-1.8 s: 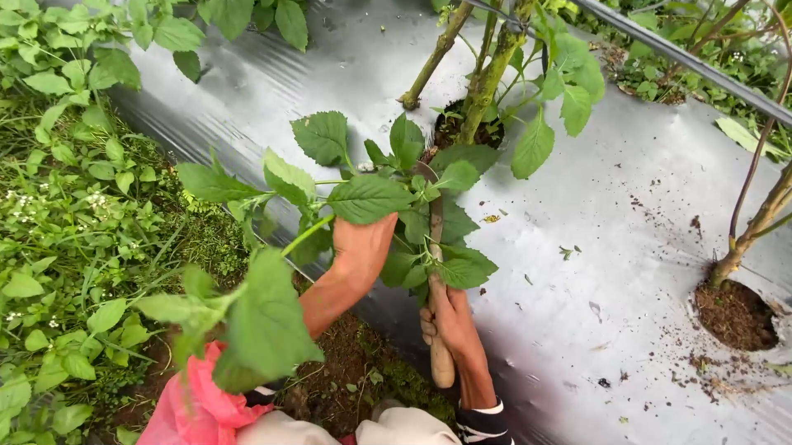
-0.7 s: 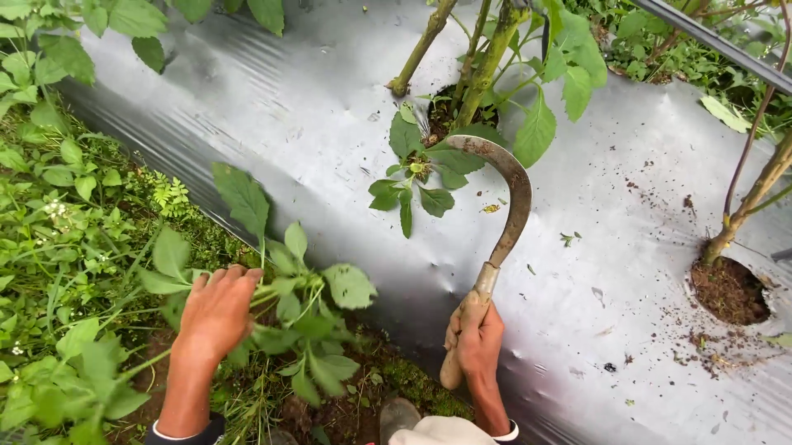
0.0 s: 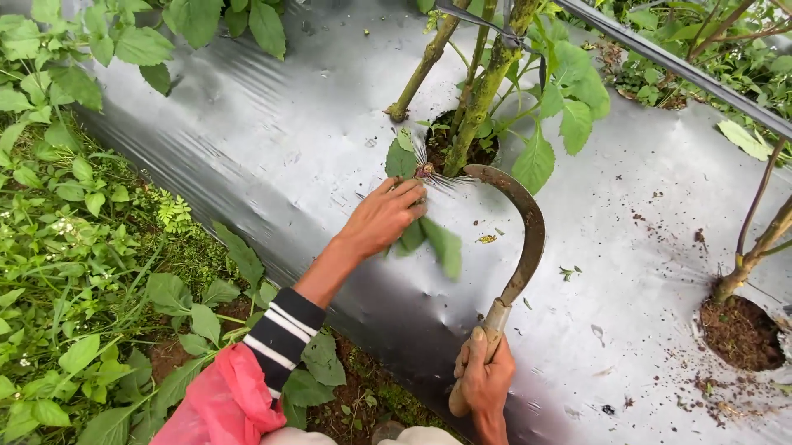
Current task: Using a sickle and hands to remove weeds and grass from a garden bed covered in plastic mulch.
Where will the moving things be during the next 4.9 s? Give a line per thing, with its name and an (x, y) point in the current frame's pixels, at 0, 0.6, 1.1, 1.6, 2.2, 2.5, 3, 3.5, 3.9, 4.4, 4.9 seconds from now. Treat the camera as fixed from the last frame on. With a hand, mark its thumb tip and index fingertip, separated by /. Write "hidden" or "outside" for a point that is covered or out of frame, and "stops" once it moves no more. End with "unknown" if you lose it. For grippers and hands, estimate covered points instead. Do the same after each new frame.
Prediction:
sickle with wooden handle: (501, 307) (472, 279) (446, 247) (442, 241) (449, 259) (453, 264) (454, 272) (452, 259) (459, 278) (456, 264) (452, 267)
small dark-leaved weed with roots: (415, 192) (411, 182) (407, 170) (408, 171) (417, 180) (420, 185) (421, 192) (419, 186) (428, 191) (424, 184) (418, 205)
left hand: (407, 210)/(418, 208) (421, 191)/(398, 191) (413, 182)/(405, 178) (414, 187)/(405, 183) (415, 192)/(410, 187) (416, 192)/(413, 187) (418, 195)/(416, 192) (425, 197)/(421, 193) (419, 190)/(414, 186) (414, 190)/(425, 187) (431, 228)/(413, 221)
right hand: (476, 331)/(469, 348) (453, 307)/(448, 324) (442, 272)/(426, 280) (440, 265)/(424, 273) (448, 284)/(428, 298) (452, 288)/(431, 304) (453, 291)/(433, 309) (453, 284)/(435, 308) (452, 292)/(436, 317) (453, 284)/(442, 311) (451, 290)/(435, 305)

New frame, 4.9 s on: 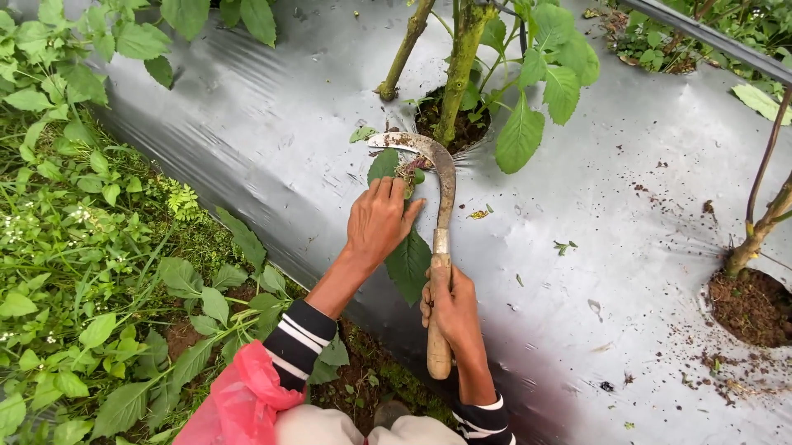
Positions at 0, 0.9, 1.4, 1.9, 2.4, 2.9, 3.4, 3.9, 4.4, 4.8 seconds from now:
sickle with wooden handle: (441, 240) (442, 229) (427, 233) (426, 218) (429, 247) (421, 246) (438, 242) (461, 276) (483, 287) (469, 277)
left hand: (421, 202)/(402, 196) (400, 184)/(384, 207) (401, 187)/(388, 207) (406, 190)/(396, 205) (393, 177)/(390, 206) (396, 181)/(388, 207) (390, 177)/(383, 204) (389, 180)/(378, 204) (389, 183)/(384, 206) (395, 180)/(386, 204)
right hand: (439, 262)/(424, 278) (440, 252)/(426, 271) (425, 252)/(412, 275) (422, 234)/(414, 260) (418, 263)/(407, 285) (408, 261)/(401, 282) (424, 261)/(405, 277) (444, 293)/(439, 310) (452, 294)/(436, 322) (449, 290)/(439, 312)

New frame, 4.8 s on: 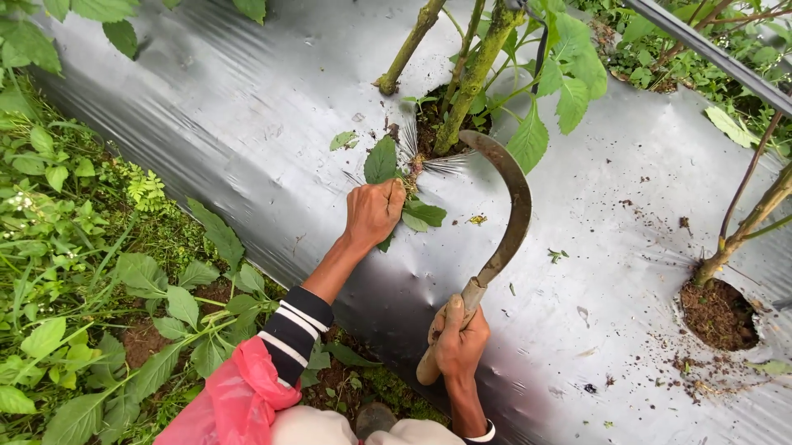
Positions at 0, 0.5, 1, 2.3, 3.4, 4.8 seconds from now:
sickle with wooden handle: (476, 287) (528, 268) (528, 211) stops
small dark-leaved weed with roots: (407, 185) (396, 183) (407, 192) (436, 169) (425, 184) (412, 197)
left hand: (398, 183)/(386, 207) (433, 179)/(405, 163) (429, 202)/(408, 172) (404, 157)/(411, 150) (403, 161)/(413, 157) (401, 164)/(410, 159)
right hand: (457, 300)/(445, 322) (523, 275)/(494, 300) (516, 216)/(536, 247) (409, 173)/(438, 181) (412, 169)/(416, 188) (421, 158)/(400, 188)

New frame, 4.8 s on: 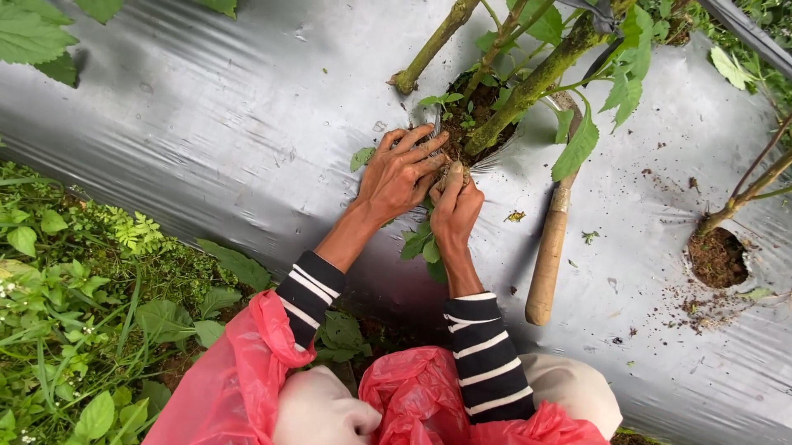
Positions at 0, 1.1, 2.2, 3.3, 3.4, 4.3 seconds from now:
sickle with wooden handle: (561, 198) (561, 198) (590, 219) (555, 217) (544, 210) (554, 228)
small dark-leaved weed with roots: (441, 198) (396, 250) (467, 303) stops
light green leafy weed: (594, 87) (594, 87) (594, 87) (578, 77) (564, 71) (513, 59)
left hand: (432, 171)/(442, 165) (344, 219)/(347, 203) (461, 191)/(464, 185) (460, 117)/(473, 122) (457, 115)/(459, 122) (443, 134)/(442, 132)
right hand: (457, 166)/(437, 198) (367, 267)/(389, 263) (567, 255)/(564, 251) (554, 252)/(546, 252) (546, 247)/(538, 246) (559, 259)/(554, 258)

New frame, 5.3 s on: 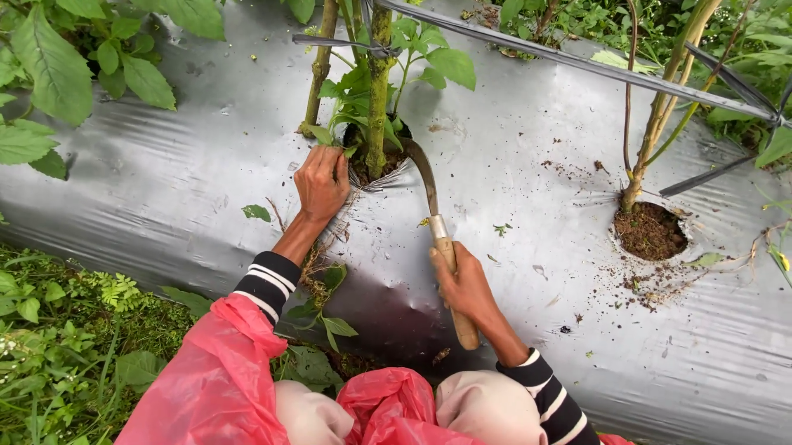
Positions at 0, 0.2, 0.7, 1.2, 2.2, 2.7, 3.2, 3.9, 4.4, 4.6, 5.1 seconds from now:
sickle with wooden handle: (437, 226) (480, 214) (465, 201) (446, 208) (452, 204) (456, 206) (460, 208) (460, 211) (463, 207) stops
light green leafy weed: (371, 94) (344, 112) (346, 118) (354, 101) (319, 127) (264, 152) (233, 199) (224, 227) stops
mossy wooden stick: (321, 68) (321, 68) (321, 68) (321, 68) (321, 68) (291, 79) (294, 103) stops
left hand: (341, 159)/(342, 164) (319, 159)/(323, 164) (350, 158)/(347, 155) (356, 147)/(353, 148) (356, 168)/(359, 159) (289, 178)/(294, 174) (274, 207)/(279, 203) (344, 179)/(344, 167) (345, 216)/(350, 221) (351, 147)/(354, 142) (352, 123)/(358, 125)
right hand: (438, 251)/(442, 258) (458, 239)/(456, 249) (454, 220)/(449, 229) (437, 236)/(440, 241) (445, 234)/(451, 237) (442, 233)/(446, 238) (448, 231)/(449, 240) (449, 234)/(448, 241) (451, 231)/(449, 239) stops

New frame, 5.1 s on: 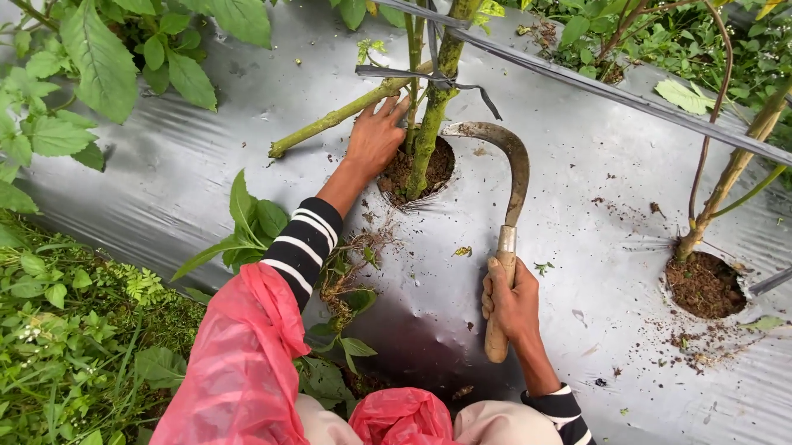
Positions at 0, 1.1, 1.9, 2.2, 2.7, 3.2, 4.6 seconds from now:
sickle with wooden handle: (507, 237) (506, 242) (506, 244) (506, 242) (505, 241) (503, 242) (450, 335)
light green leafy weed: (252, 237) (252, 237) (252, 237) (252, 237) (252, 237) (252, 237) (313, 345)
mossy wooden stick: (334, 117) (328, 137) (299, 173) (299, 173) (299, 173) (299, 173) (346, 241)
left hand: (391, 136)/(397, 138) (395, 159)/(395, 167) (384, 156)/(385, 160) (395, 153)/(390, 160) (385, 181)/(391, 175) (386, 174)/(390, 175) (346, 311)/(311, 281)
right hand: (491, 262)/(486, 271) (489, 266)/(486, 273) (489, 267)/(485, 273) (490, 267)/(486, 275) (489, 267)/(485, 274) (487, 267)/(484, 274) (422, 362)/(424, 371)

